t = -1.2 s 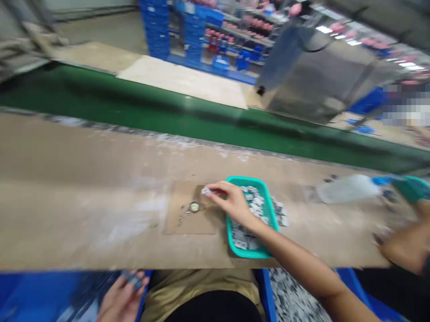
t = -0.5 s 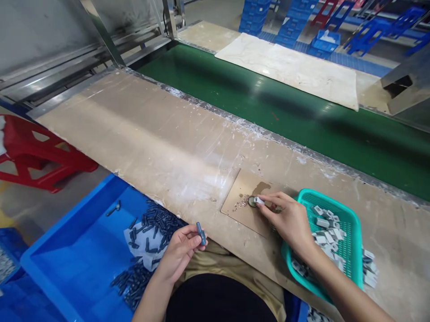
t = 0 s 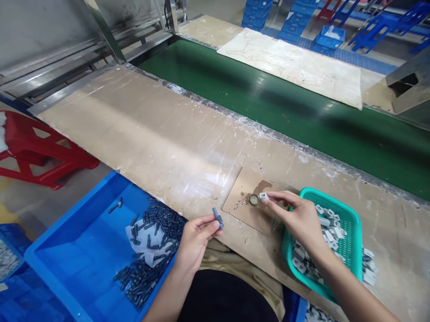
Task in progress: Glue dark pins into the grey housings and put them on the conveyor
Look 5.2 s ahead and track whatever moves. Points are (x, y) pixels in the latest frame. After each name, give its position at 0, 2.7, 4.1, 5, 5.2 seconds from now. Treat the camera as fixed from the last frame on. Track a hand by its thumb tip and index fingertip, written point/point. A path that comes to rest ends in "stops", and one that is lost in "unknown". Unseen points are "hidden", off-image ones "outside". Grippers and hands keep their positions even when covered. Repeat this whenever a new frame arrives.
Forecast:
grey plastic housing: (263, 197) outside stops
grey plastic housing: hidden outside hidden (343, 172) (373, 154)
dark pin: hidden (149, 236) (256, 220) (309, 162) (348, 147)
left hand: (222, 223)/(219, 217) (158, 231)/(155, 233) (259, 226)/(254, 215) (205, 209)/(203, 201) (158, 216)/(155, 210)
right hand: (264, 201)/(263, 197) (326, 215)/(331, 214) (274, 233)/(271, 220) (312, 168)/(315, 166) (351, 145)/(349, 147)

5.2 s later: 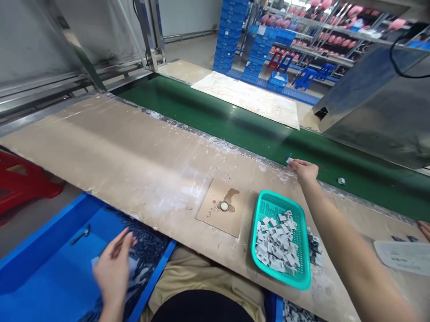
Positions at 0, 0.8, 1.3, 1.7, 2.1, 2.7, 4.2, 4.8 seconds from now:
grey plastic housing: (290, 161) (306, 178) stops
grey plastic housing: hidden (283, 216) (275, 214) (259, 205) (227, 205) (223, 209) (301, 186) (301, 186)
dark pin: hidden (134, 268) (134, 255) (176, 240) (197, 238) (199, 231) (299, 184) (299, 184)
left hand: (133, 234)/(130, 230) (133, 266)/(134, 268) (136, 257)/(132, 248) (180, 238)/(180, 228) (205, 238)/(206, 232) (209, 233)/(208, 226) (125, 246)/(122, 247) (140, 269)/(137, 269)
right hand: (290, 156)/(289, 158) (286, 218)/(279, 216) (279, 211)/(275, 210) (262, 204)/(256, 199) (232, 206)/(230, 199) (229, 211)/(232, 204) (297, 173)/(298, 171) (270, 218)/(270, 215)

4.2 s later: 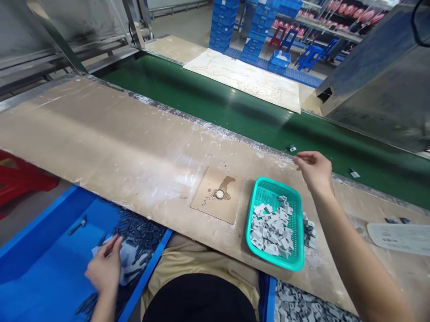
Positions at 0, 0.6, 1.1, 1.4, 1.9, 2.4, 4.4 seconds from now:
grey plastic housing: hidden (262, 205) (268, 193) (234, 189) (224, 195) (234, 192) outside
dark pin: hidden hidden hidden hidden (135, 232) (159, 229) (352, 144)
left hand: (120, 236)/(118, 237) (138, 256)/(135, 256) (148, 242)/(147, 231) (157, 227)/(158, 227) (146, 227)/(141, 229) (159, 241)/(158, 225) unknown
right hand: (295, 158)/(296, 156) (265, 205)/(266, 202) (263, 194)/(263, 187) (230, 191)/(226, 186) (224, 198)/(219, 197) (225, 198)/(228, 194) (280, 204)/(278, 199)

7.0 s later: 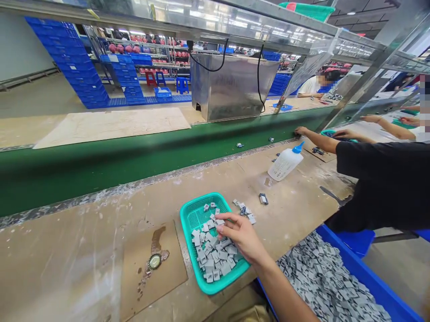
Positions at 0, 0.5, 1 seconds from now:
grey plastic housing: (220, 222) (221, 220) (206, 231)
right hand: (217, 228)/(214, 217) (224, 224)/(220, 215) (207, 230)/(206, 227)

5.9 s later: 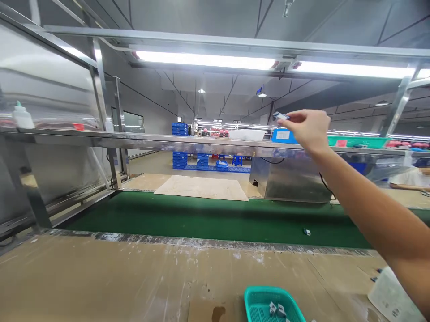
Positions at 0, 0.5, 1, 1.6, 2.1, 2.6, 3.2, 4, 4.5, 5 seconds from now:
grey plastic housing: hidden hidden hidden outside outside outside outside outside (251, 254) (260, 249)
dark pin: hidden hidden hidden hidden outside outside outside outside (246, 252) (262, 251)
right hand: (277, 120)/(286, 120) (260, 126)/(261, 129) (304, 315)/(297, 307) outside outside outside outside outside (250, 254)/(253, 254) (281, 293)/(277, 293)

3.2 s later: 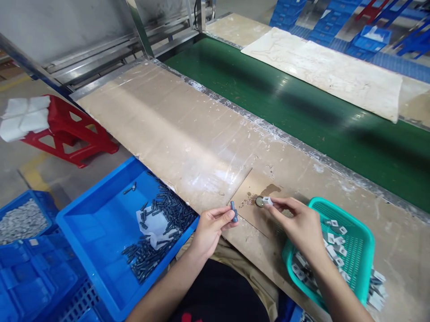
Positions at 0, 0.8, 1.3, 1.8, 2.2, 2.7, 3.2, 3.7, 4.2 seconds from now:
grey plastic housing: (267, 202) (287, 232) (373, 172) outside stops
dark pin: (234, 211) (281, 226) (365, 166) outside stops
grey plastic housing: hidden hidden hidden hidden hidden (313, 227) (271, 202) (266, 202) (273, 223)
dark pin: hidden hidden hidden hidden hidden (163, 219) (197, 216) (223, 207) (255, 216)
left hand: (236, 213)/(235, 210) (282, 230)/(270, 225) (228, 198)/(224, 193) (174, 220)/(171, 213) (179, 218)/(175, 216) (173, 216)/(168, 219) (203, 220)/(201, 213) (228, 216)/(228, 208) (261, 222)/(256, 207)
right hand: (268, 205)/(267, 201) (274, 236)/(274, 230) (348, 170)/(350, 172) (370, 221)/(358, 216) (315, 227)/(302, 211) (317, 231)/(314, 223) (273, 206)/(266, 198) (268, 205)/(265, 199) (272, 229)/(271, 220)

